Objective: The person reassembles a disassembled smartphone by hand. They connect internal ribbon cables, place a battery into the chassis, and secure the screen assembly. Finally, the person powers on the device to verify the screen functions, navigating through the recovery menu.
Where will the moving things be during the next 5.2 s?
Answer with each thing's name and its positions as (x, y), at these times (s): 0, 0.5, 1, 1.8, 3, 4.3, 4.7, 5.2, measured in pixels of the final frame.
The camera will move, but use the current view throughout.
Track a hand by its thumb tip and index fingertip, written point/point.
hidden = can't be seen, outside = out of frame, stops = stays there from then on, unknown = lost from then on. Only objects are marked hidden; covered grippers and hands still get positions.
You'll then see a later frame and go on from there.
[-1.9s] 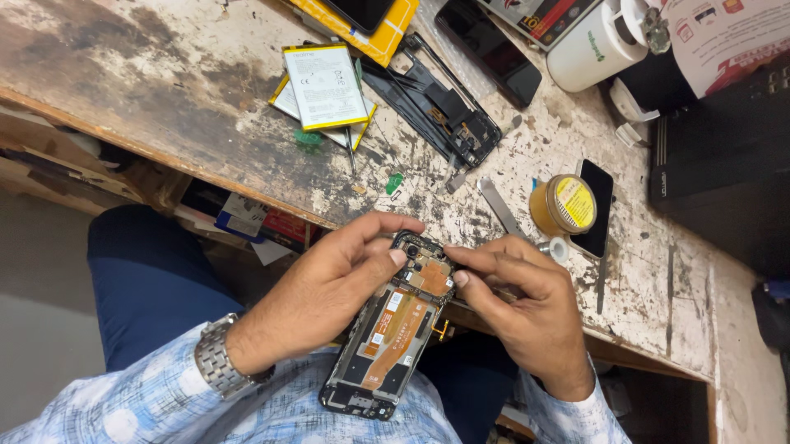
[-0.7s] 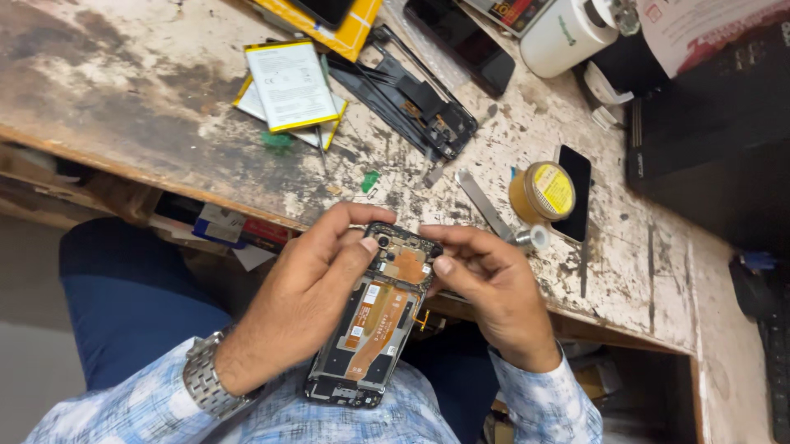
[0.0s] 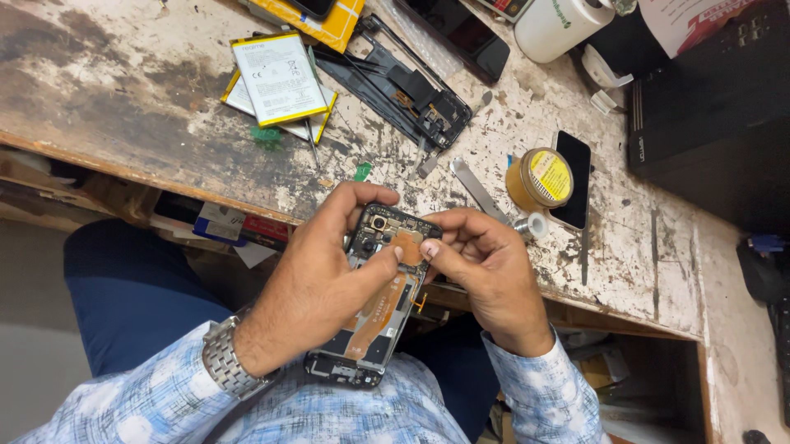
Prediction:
opened smartphone chassis with orange ribbon cable: (372, 297) (378, 284) (379, 278) (379, 270) (395, 261) stops
left hand: (398, 251)/(392, 199) (392, 240)/(384, 192) (393, 239)/(384, 185) (398, 248)/(382, 217) (392, 236)/(405, 213) (389, 236)/(400, 211) (388, 234)/(403, 210) (388, 271)/(389, 207)
right hand: (429, 246)/(425, 222) (428, 258)/(424, 204) (416, 252)/(421, 201) (412, 252)/(421, 198) (433, 247)/(443, 191) (426, 244)/(433, 189) (427, 237)/(431, 183) (433, 233)/(432, 180)

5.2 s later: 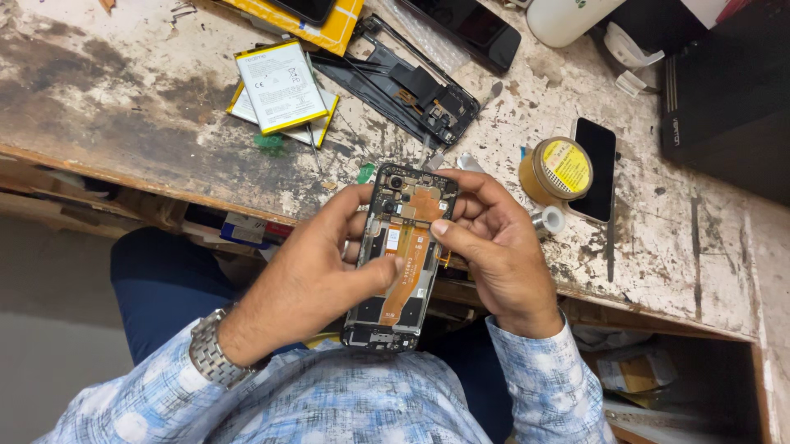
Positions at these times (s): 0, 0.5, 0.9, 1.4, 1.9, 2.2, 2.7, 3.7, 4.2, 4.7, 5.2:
opened smartphone chassis with orange ribbon cable: (399, 259) (405, 257) (407, 256) (398, 249) (396, 238) (392, 239) (394, 235) (413, 253) (359, 268) (310, 208) (280, 199)
white phone battery with yellow edges: (281, 86) (281, 86) (281, 86) (281, 86) (281, 86) (281, 86) (281, 86) (281, 86) (281, 86) (330, 82) (364, 125)
left hand: (394, 265)/(395, 203) (401, 267)/(395, 197) (418, 227)/(413, 206) (413, 211)/(403, 189) (407, 206)/(396, 179) (405, 205)/(394, 174) (403, 199)/(384, 173) (406, 230)/(406, 196) (331, 232)/(332, 203) (278, 174)/(280, 159) (240, 163)/(247, 148)
right hand: (440, 227)/(439, 174) (441, 225)/(440, 173) (447, 228)/(447, 173) (480, 218)/(454, 189) (436, 233)/(440, 200) (448, 228)/(443, 201) (436, 245)/(457, 204) (432, 216)/(437, 186) (386, 231)/(384, 188) (316, 110)/(362, 22) (416, 108)/(424, 63)

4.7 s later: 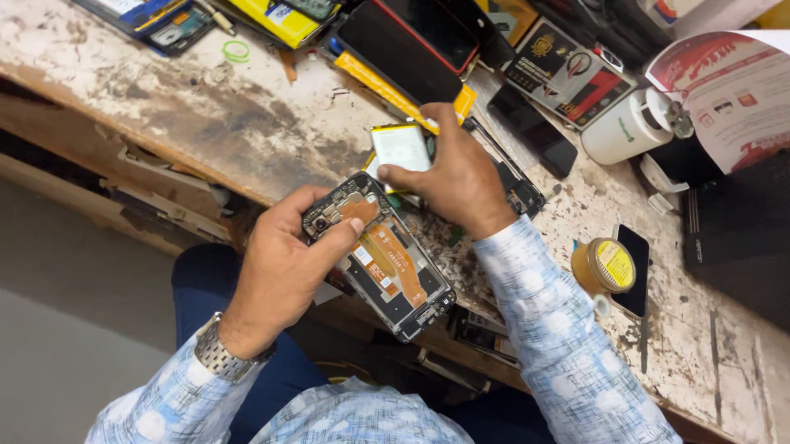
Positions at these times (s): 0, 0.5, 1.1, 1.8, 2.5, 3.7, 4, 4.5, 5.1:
opened smartphone chassis with orange ribbon cable: (378, 255) (356, 245) (369, 241) (375, 245) (376, 250) (388, 252) (390, 255) stops
white phone battery with yellow edges: (404, 155) (457, 201) (378, 274) (384, 274) (386, 295) (491, 257) stops
left hand: (358, 225)/(356, 211) (332, 213)/(334, 200) (347, 215)/(347, 194) (353, 222)/(350, 208) (355, 225)/(354, 208) (368, 224)/(365, 206) (371, 227)/(369, 210) stops
right hand: (381, 172)/(427, 111) (485, 189)/(494, 157) (402, 272)/(412, 246) (406, 265)/(416, 240) (411, 301)/(416, 280) (426, 254)/(433, 243) (427, 256)/(432, 245) (431, 260)/(426, 235) (426, 265)/(423, 239)

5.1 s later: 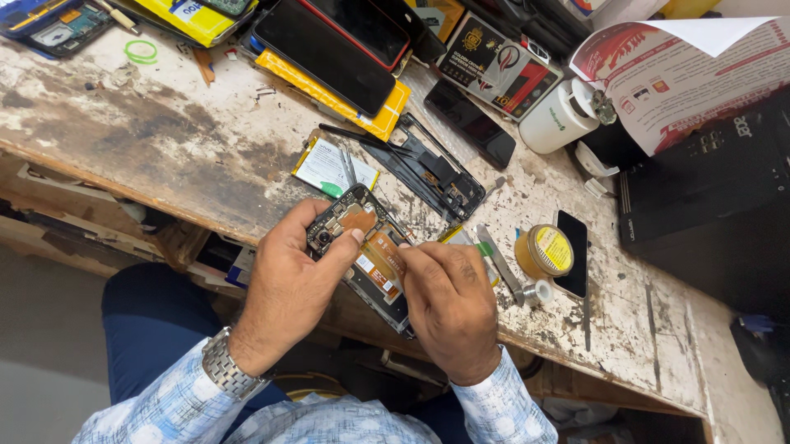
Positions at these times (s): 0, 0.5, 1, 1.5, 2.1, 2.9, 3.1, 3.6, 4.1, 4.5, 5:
left hand: (357, 233)/(355, 218) (361, 235)/(360, 221) (362, 239)/(360, 222) (364, 239)/(360, 228) (365, 238)/(363, 228) (364, 241)/(359, 227) (367, 241)/(363, 229) (366, 240)/(360, 228) (368, 241)/(362, 229) stops
right hand: (407, 268)/(404, 242) (411, 268)/(400, 238) (413, 271)/(403, 238) (411, 268)/(400, 238) (421, 260)/(419, 238) (401, 267)/(404, 238) (397, 261)/(404, 237) (407, 261)/(406, 236) (408, 256)/(406, 236) (400, 253)/(405, 240) (409, 250)/(415, 245)

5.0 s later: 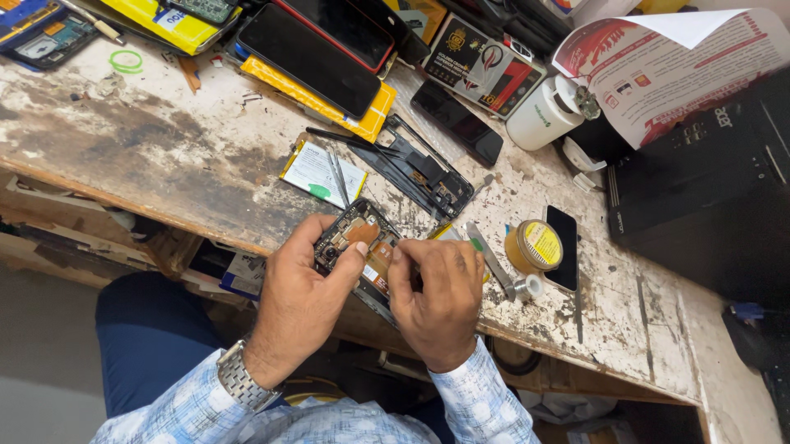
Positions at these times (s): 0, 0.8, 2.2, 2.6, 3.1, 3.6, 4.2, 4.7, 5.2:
opened smartphone chassis with orange ribbon cable: (377, 268) (377, 269) (387, 268) (398, 248) stops
white phone battery with yellow edges: (459, 257) (459, 257) (459, 257) (465, 262) (495, 257) (412, 271) stops
left hand: (361, 245)/(358, 232) (361, 246)/(357, 230) (368, 245)/(368, 229) (378, 221)/(375, 211) stops
right hand: (399, 252)/(405, 247) (400, 249)/(420, 233) (483, 245)/(493, 224) (449, 273)/(473, 235) (517, 253)/(518, 229) (426, 263)/(430, 234) (422, 262)/(436, 243) (422, 256)/(442, 231) (404, 268)/(421, 226)

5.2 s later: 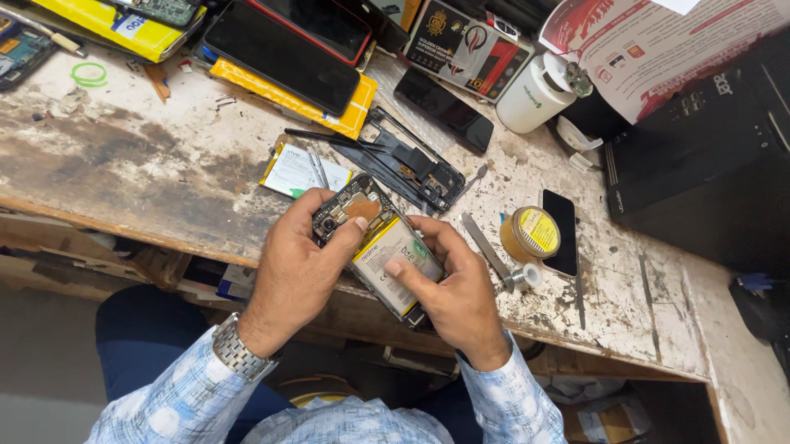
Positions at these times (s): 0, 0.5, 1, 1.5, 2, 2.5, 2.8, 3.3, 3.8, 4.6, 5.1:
opened smartphone chassis with orange ribbon cable: (381, 249) (384, 255) (381, 250) (387, 255) (378, 249) (374, 249) (376, 250) (388, 265) (386, 268) (394, 274) (381, 248)
white phone battery with yellow edges: (397, 265) (399, 273) (397, 268) (402, 271) (394, 271) (389, 271) (391, 271) (394, 283) (394, 286) (397, 291) (393, 268)
left hand: (363, 221)/(358, 206) (371, 232)/(369, 209) (370, 238)/(360, 209) (377, 246)/(363, 210) (399, 275)/(408, 264) (392, 266)/(402, 254) (394, 267)/(401, 260) (402, 282)/(403, 281) (401, 281)/(398, 278) (403, 287)/(403, 273) (397, 267)/(403, 260)
right hand: (389, 265)/(406, 220) (396, 264)/(408, 235) (428, 296)/(422, 243) (426, 291)/(423, 253) (425, 293)/(423, 249) (419, 282)/(421, 247) (419, 286)/(417, 243) (422, 281)/(414, 232) (431, 277)/(419, 236) (424, 280)/(421, 245) (403, 287)/(423, 240)

